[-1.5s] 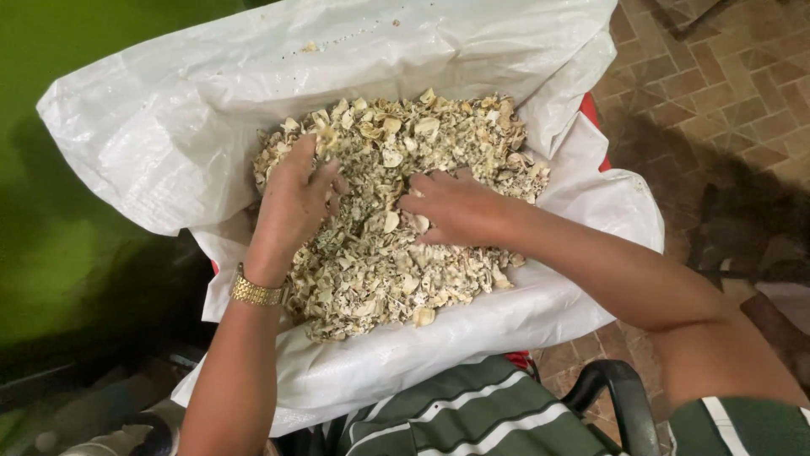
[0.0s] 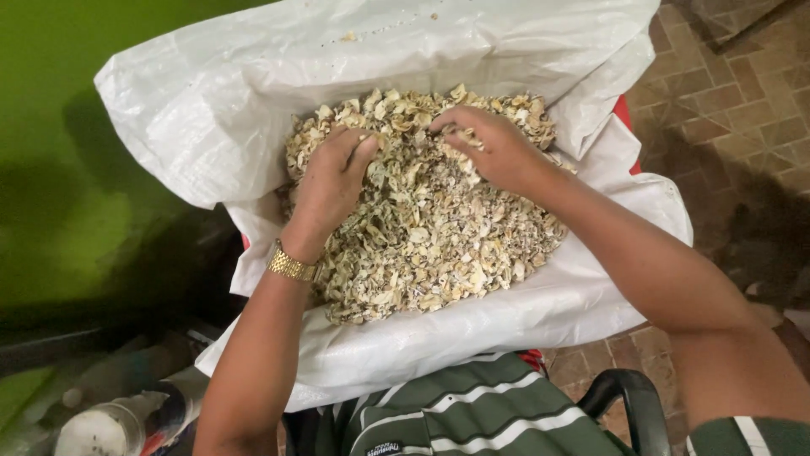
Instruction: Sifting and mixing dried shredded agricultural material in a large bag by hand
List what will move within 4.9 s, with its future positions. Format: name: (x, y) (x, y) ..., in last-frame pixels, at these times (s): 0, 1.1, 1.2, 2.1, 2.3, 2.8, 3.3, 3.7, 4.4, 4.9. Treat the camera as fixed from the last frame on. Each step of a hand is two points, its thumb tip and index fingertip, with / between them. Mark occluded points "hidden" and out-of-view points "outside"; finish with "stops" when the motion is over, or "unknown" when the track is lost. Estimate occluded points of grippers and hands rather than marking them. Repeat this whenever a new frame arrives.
left hand: (368, 135)/(376, 141) (357, 130)/(357, 110) (351, 124)/(352, 102) (361, 135)/(365, 139) (384, 239)/(369, 219) (365, 153)/(365, 133) (368, 134)/(358, 154) (358, 126)/(356, 160) (365, 137)/(361, 160) (366, 143)/(362, 162)
right hand: (447, 137)/(431, 131) (465, 117)/(454, 111) (467, 111)/(453, 103) (451, 212)/(436, 201) (445, 256)/(414, 193) (464, 184)/(432, 157) (458, 157)/(434, 146) (453, 172)/(434, 154) (455, 151)/(435, 142) (454, 155)/(434, 147)

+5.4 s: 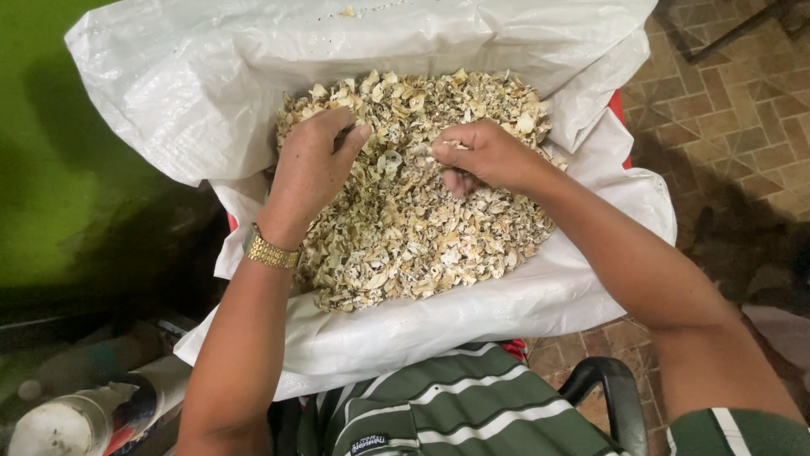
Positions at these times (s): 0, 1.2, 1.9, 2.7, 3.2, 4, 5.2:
left hand: (361, 127)/(354, 146) (346, 108)/(348, 137) (363, 127)/(360, 106) (345, 98)/(337, 135) (347, 97)/(334, 140) (366, 118)/(350, 170) (421, 229)/(408, 185)
right hand: (442, 150)/(432, 162) (448, 132)/(432, 137) (453, 124)/(453, 138) (448, 133)/(456, 138) (434, 195)/(441, 205) (411, 269)/(402, 250) (408, 189)/(408, 172)

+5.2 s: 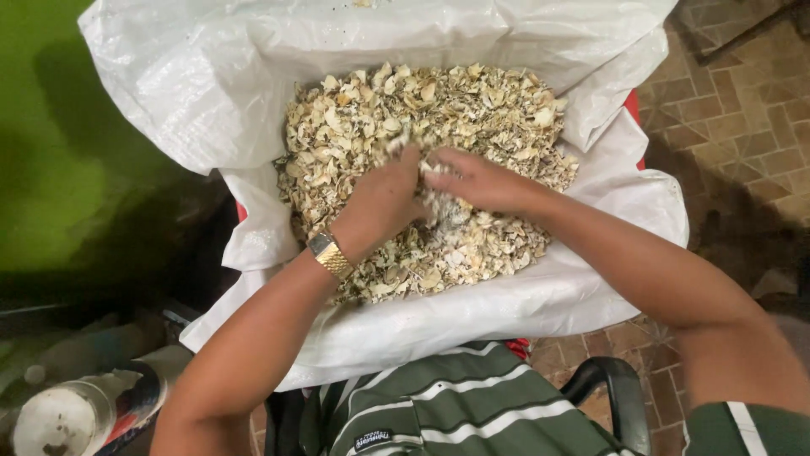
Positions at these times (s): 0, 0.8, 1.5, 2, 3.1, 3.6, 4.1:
left hand: (429, 221)/(417, 176) (425, 134)/(408, 116) (416, 128)/(409, 124) (422, 134)/(427, 128) (422, 128)/(412, 140) (437, 163)/(430, 140) (420, 124)/(406, 153)
right hand: (418, 179)/(417, 162) (452, 137)/(439, 108) (459, 150)/(451, 115) (468, 111)/(469, 143) (456, 143)/(449, 154) (449, 145)/(425, 139) (443, 130)/(448, 165)

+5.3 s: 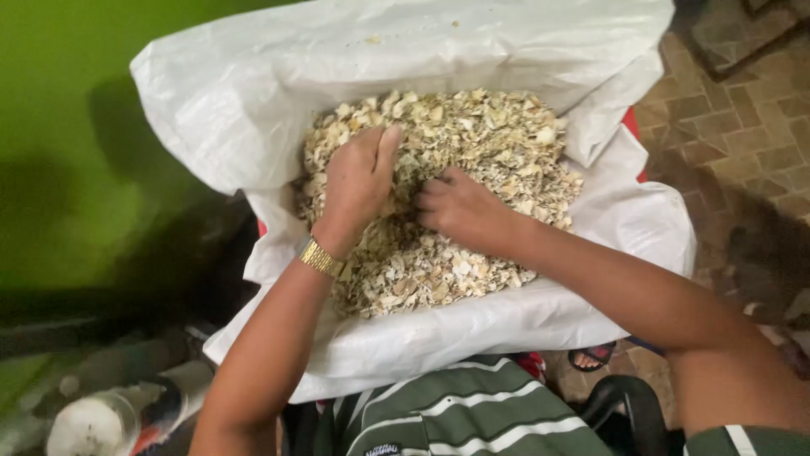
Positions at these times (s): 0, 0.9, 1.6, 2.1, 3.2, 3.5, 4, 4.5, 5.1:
left hand: (395, 129)/(398, 143) (397, 143)/(397, 142) (413, 164)/(415, 162) (392, 135)/(394, 161) (399, 146)/(403, 148) (400, 143)/(402, 152) (397, 137)/(389, 159) (397, 133)/(391, 153) (435, 148)/(431, 145)
right hand: (430, 212)/(428, 219) (459, 249)/(440, 232) (490, 154)/(457, 134) (488, 146)/(470, 130) (483, 139)/(473, 138) (481, 133)/(477, 143) (473, 143)/(479, 157) (464, 149)/(477, 173) (455, 300)/(433, 297)

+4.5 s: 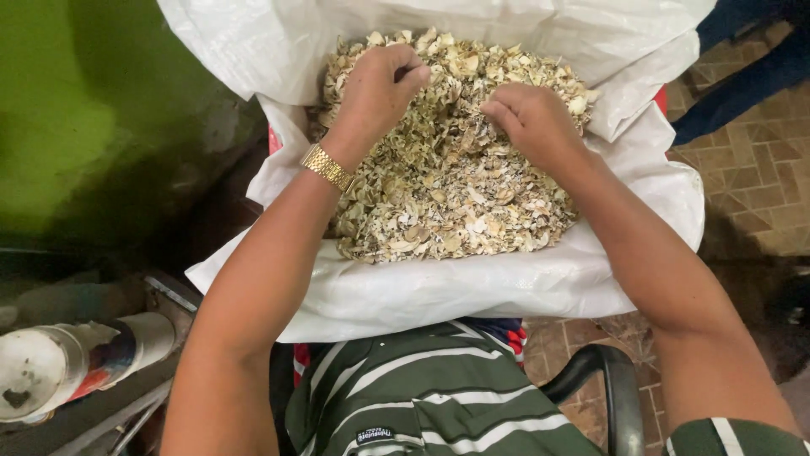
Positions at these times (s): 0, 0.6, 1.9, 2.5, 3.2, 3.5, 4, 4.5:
left hand: (425, 74)/(417, 93) (468, 91)/(463, 88) (426, 77)/(418, 68) (427, 70)/(411, 59) (430, 104)/(432, 105) (426, 108)/(432, 106) (438, 101)/(430, 98) (484, 136)/(468, 75)
right hand: (490, 103)/(500, 130) (464, 254)/(440, 249) (530, 103)/(509, 88) (451, 228)/(435, 204) (441, 247)/(435, 205) (448, 216)/(440, 202) (462, 177)/(440, 164) (495, 122)/(476, 87)

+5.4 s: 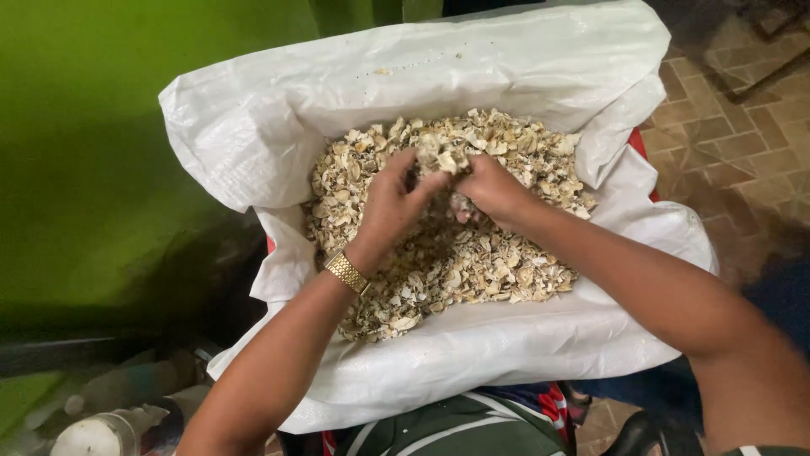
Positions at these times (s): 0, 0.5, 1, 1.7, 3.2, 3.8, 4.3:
left hand: (456, 183)/(431, 159) (405, 144)/(392, 142) (418, 156)/(400, 171) (415, 154)/(401, 186) (452, 199)/(430, 173) (410, 149)/(410, 174) (414, 160)/(407, 167)
right hand: (444, 183)/(439, 183) (457, 162)/(456, 174) (465, 163)/(451, 155) (443, 247)/(443, 242) (440, 176)/(437, 159) (422, 221)/(422, 217) (405, 282)/(401, 283)

